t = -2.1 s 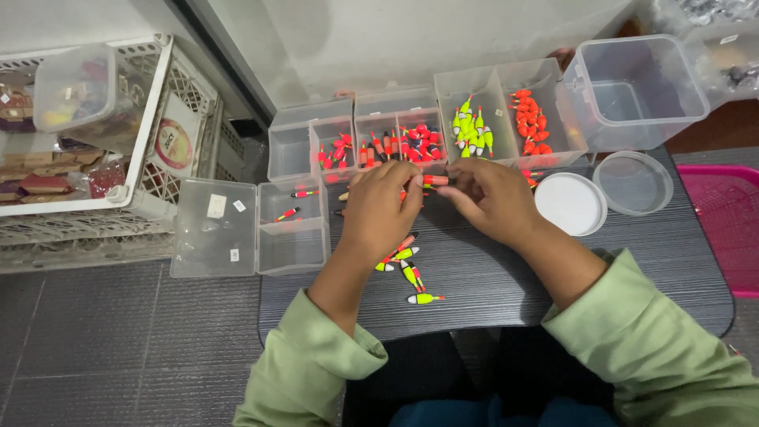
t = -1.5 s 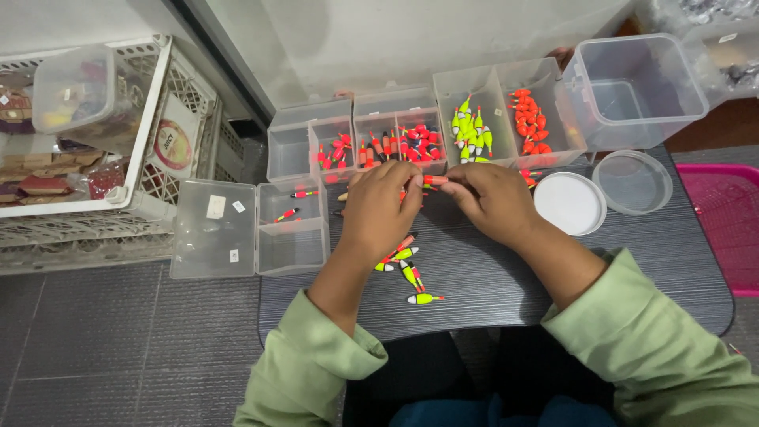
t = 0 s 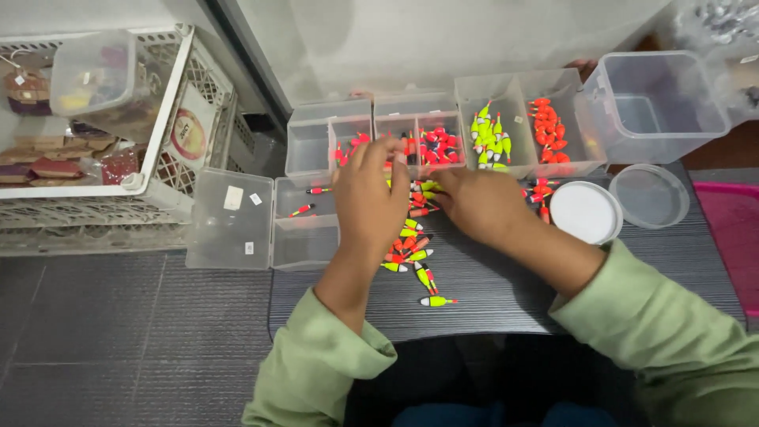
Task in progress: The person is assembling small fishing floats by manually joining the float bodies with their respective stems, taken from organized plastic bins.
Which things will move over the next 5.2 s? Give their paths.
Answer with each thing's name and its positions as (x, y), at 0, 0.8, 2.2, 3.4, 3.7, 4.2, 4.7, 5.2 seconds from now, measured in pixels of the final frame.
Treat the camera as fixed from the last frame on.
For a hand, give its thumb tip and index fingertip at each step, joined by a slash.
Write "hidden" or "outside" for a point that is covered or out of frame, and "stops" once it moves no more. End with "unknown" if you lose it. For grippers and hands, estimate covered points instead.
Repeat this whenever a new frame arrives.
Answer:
left hand: (401, 160)/(403, 147) (470, 210)/(469, 196) (473, 205)/(473, 189) (473, 205)/(475, 189) (475, 204)/(476, 190) (473, 204)/(473, 186) (437, 170)/(443, 158) (447, 195)/(440, 198)
right hand: (439, 199)/(438, 182) (480, 213)/(482, 213) (480, 202)/(472, 209) (480, 203)/(470, 204) (481, 202)/(470, 202) (482, 201)/(472, 201) (469, 197)/(464, 183) (457, 204)/(454, 192)

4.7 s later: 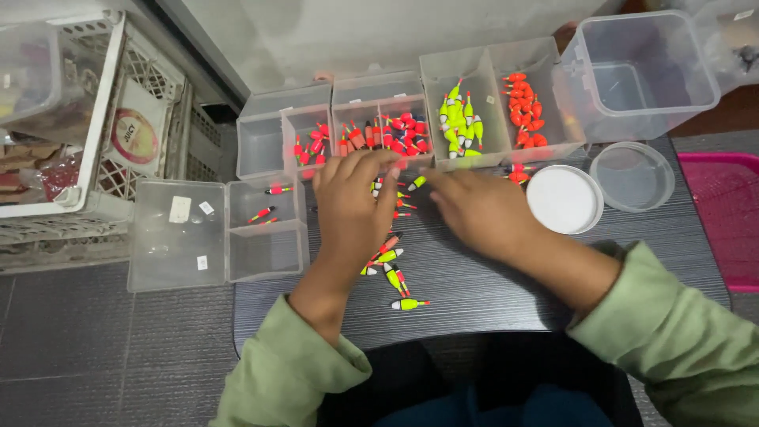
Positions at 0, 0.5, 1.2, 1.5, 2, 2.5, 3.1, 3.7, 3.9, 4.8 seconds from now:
left hand: (394, 170)/(399, 157) (410, 194)/(405, 196) (416, 189)/(413, 180) (418, 188)/(417, 173) (416, 186)/(412, 183) (416, 191)/(418, 176) (415, 187)/(416, 179) (417, 188)/(417, 174) (420, 193)/(420, 174) (392, 187)/(397, 176)
right hand: (434, 195)/(428, 179) (424, 201)/(421, 188) (432, 192)/(428, 189) (431, 190)/(427, 192) (435, 185)/(428, 196) (432, 181)/(433, 194) (436, 183)/(427, 188) (435, 184)/(427, 185) (435, 183)/(427, 184) (411, 211)/(411, 198)

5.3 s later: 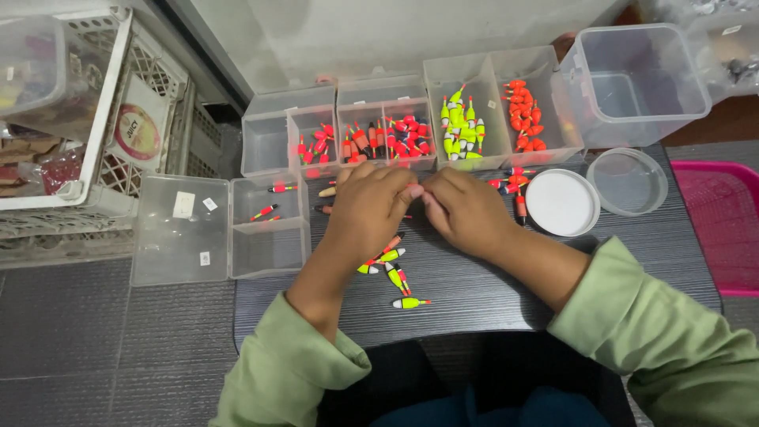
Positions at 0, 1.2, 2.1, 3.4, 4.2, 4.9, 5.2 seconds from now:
orange striped float: hidden hidden hidden (411, 204) (417, 190) (420, 185) (420, 182)
left hand: (417, 190)/(416, 188) (420, 189)/(421, 175) (421, 186)/(418, 170) (402, 212)/(400, 204) (411, 195)/(413, 183) (411, 188)/(416, 177) (411, 187)/(412, 175)
right hand: (425, 199)/(422, 190) (430, 189)/(426, 184) (432, 183)/(428, 182) (419, 213)/(420, 202) (429, 196)/(434, 199) (432, 190)/(434, 189) (432, 189)/(437, 188)

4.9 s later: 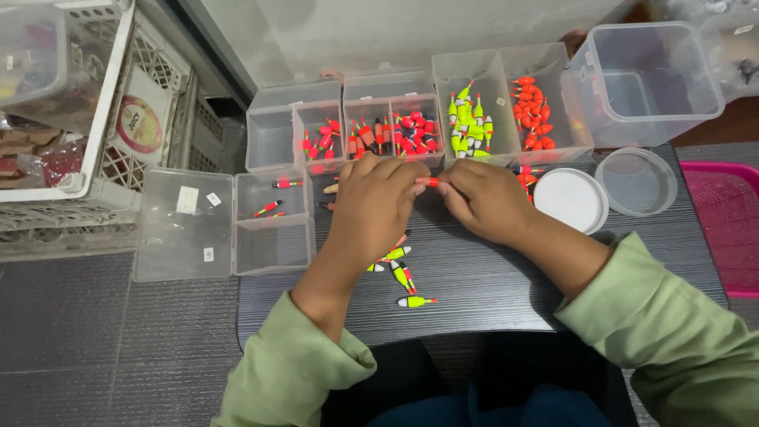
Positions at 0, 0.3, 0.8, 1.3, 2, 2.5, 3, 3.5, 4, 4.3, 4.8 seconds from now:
left hand: (420, 185)/(425, 173) (420, 184)/(422, 172) (425, 181)/(420, 168) (423, 181)/(418, 173) (424, 176)/(417, 173) (425, 179)/(419, 175) (365, 153)/(346, 126) (409, 186)/(407, 178) (408, 175)/(408, 173) (416, 177)/(412, 171) (415, 179)/(415, 178)
right hand: (440, 187)/(442, 186) (440, 186)/(445, 185) (442, 184)/(442, 181) (442, 185)/(441, 180) (444, 184)/(441, 180) (445, 183)/(439, 175) (411, 207)/(409, 183) (413, 198)/(412, 186) (424, 182)/(426, 173) (426, 184)/(429, 164) (432, 181)/(433, 170)

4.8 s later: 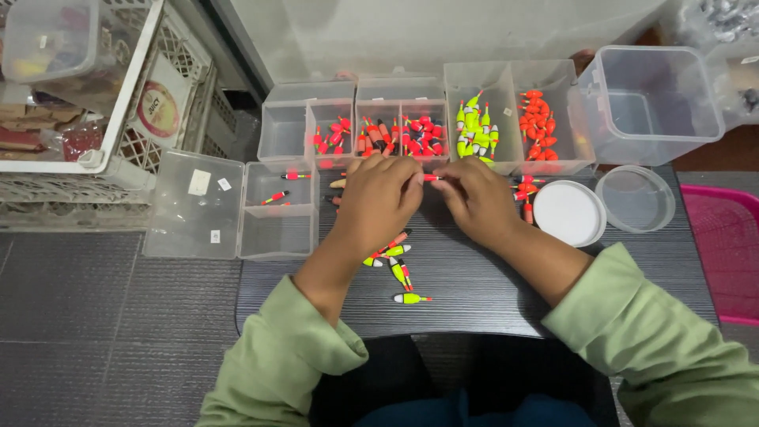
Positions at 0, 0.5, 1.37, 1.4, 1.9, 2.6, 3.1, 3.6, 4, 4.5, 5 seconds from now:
pink and black float: (429, 178) (429, 180) (429, 181) (429, 181) (429, 181) (431, 184) (267, 169) (292, 180) stops
yellow float with white tip: hidden hidden hidden hidden hidden hidden (393, 248) (407, 213) (419, 187) (430, 184) (431, 181)
left hand: (419, 180)/(419, 179) (422, 180)/(421, 180) (421, 178)/(422, 180) (421, 177)/(423, 179) (421, 178)/(421, 178) (420, 180)/(422, 179) (266, 172)/(256, 175) (401, 221)/(392, 212) (403, 192)/(407, 182) (419, 185)/(416, 186) (420, 180)/(415, 188)
right hand: (435, 183)/(437, 172) (434, 189)/(436, 172) (436, 186)/(436, 177) (436, 185)/(436, 177) (435, 190)/(437, 176) (431, 191)/(437, 177) (393, 252)/(401, 235) (405, 227)/(414, 218) (427, 196)/(429, 184) (436, 188)/(440, 182) (436, 186)/(438, 174)

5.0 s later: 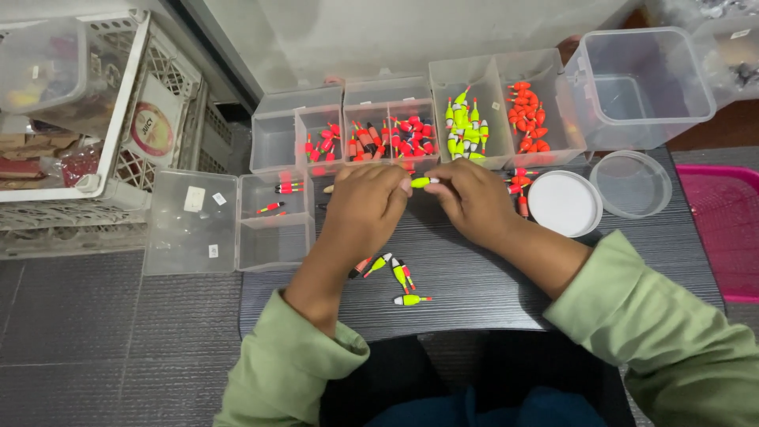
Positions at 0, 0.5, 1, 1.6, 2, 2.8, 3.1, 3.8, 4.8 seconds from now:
yellow float with white tip: (422, 183) (421, 183) (419, 183) (419, 182) (420, 182) (479, 142) hidden hidden hidden
orange striped float: hidden hidden hidden hidden hidden (389, 218) (389, 218) (415, 186) (414, 184)
left hand: (410, 182)/(407, 190) (405, 180)/(405, 185) (405, 179)/(403, 184) (405, 179)/(403, 185) (407, 178)/(404, 187) (388, 171)/(387, 158) (388, 184)/(387, 179) (399, 190)/(388, 199) (400, 184)/(395, 191)
right hand: (428, 186)/(429, 175) (426, 189)/(429, 177) (423, 193)/(426, 175) (423, 195)/(427, 171) (422, 197)/(429, 171) (462, 143)/(481, 153) (408, 214)/(401, 200) (422, 191)/(419, 179) (425, 192)/(424, 176)

